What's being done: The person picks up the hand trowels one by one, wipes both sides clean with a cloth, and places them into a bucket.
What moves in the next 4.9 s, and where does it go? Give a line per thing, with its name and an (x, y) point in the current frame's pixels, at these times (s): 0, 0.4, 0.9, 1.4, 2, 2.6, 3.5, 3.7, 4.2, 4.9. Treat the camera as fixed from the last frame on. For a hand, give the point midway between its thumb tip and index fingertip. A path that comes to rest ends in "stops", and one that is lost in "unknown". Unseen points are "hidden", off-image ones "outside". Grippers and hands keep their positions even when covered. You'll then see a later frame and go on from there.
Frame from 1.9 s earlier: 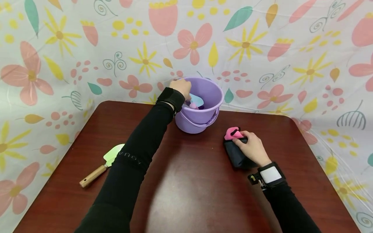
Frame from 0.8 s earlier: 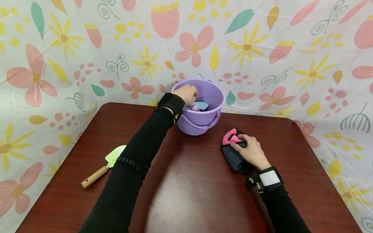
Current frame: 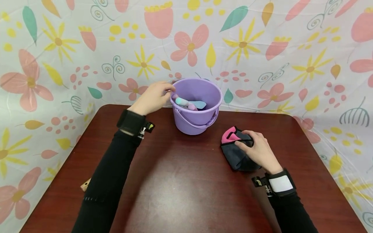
green trowel with wooden handle: (86, 185) (86, 185) (86, 185) (105, 167) (105, 166) (115, 160) (191, 128) (195, 122) (201, 120) (201, 121)
pink and dark gray cloth: (237, 150) (237, 150) (237, 150) (237, 150) (237, 149) (242, 154) (241, 128) (235, 125) (217, 122) (218, 121)
left hand: (179, 92) (152, 110) (126, 144) (115, 163) (112, 168) (123, 159) (191, 132) (194, 129) (201, 129) (204, 130)
right hand: (245, 138) (245, 139) (242, 140) (238, 140) (238, 143) (244, 144) (244, 121) (238, 116) (219, 118) (220, 115)

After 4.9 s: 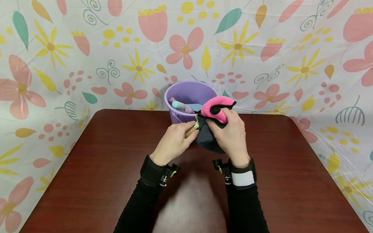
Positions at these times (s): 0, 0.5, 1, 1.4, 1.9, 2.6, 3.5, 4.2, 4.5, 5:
pink and dark gray cloth: (214, 124) (222, 121) (221, 122) (211, 126) (212, 125) (225, 121) (220, 120) (213, 125) (223, 120) (249, 117)
left hand: (200, 133) (200, 134) (200, 131) (201, 129) (202, 130) (207, 133) (201, 132) (205, 127) (207, 130) (211, 132)
right hand: (217, 117) (228, 113) (225, 116) (213, 123) (214, 120) (231, 114) (223, 115) (215, 118) (228, 109) (259, 105)

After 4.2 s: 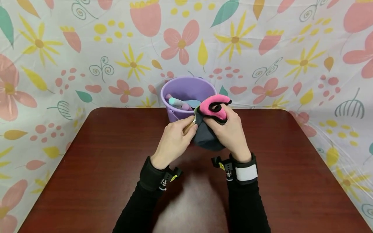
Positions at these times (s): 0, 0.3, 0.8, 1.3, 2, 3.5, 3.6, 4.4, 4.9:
green trowel with wooden handle: (194, 121) (195, 124) (199, 126) (201, 125) (208, 130) (195, 119) (194, 118) (206, 127) (207, 130)
pink and dark gray cloth: (210, 122) (221, 117) (247, 113) (249, 112) (224, 108) (227, 116) (220, 118) (219, 118) (238, 110)
left hand: (203, 124) (204, 127) (209, 129) (212, 128) (212, 133) (199, 123) (200, 122) (212, 132) (212, 135)
right hand: (212, 114) (226, 105) (257, 100) (255, 100) (246, 102) (241, 99) (236, 102) (238, 108) (259, 101)

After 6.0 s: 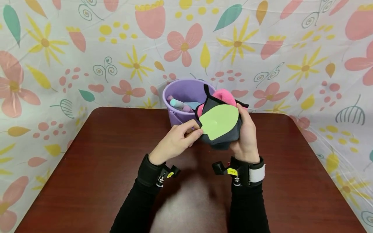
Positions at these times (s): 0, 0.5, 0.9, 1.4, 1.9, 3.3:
green trowel with wooden handle: (202, 130) (203, 131) (198, 127) (181, 107) (179, 97) hidden
pink and dark gray cloth: (221, 116) (237, 117) (246, 119) (248, 117) (245, 122) (232, 140)
left hand: (206, 135) (207, 136) (203, 131) (187, 112) (180, 99) (188, 94)
right hand: (239, 106) (254, 104) (263, 105) (261, 102) (250, 109) (236, 130)

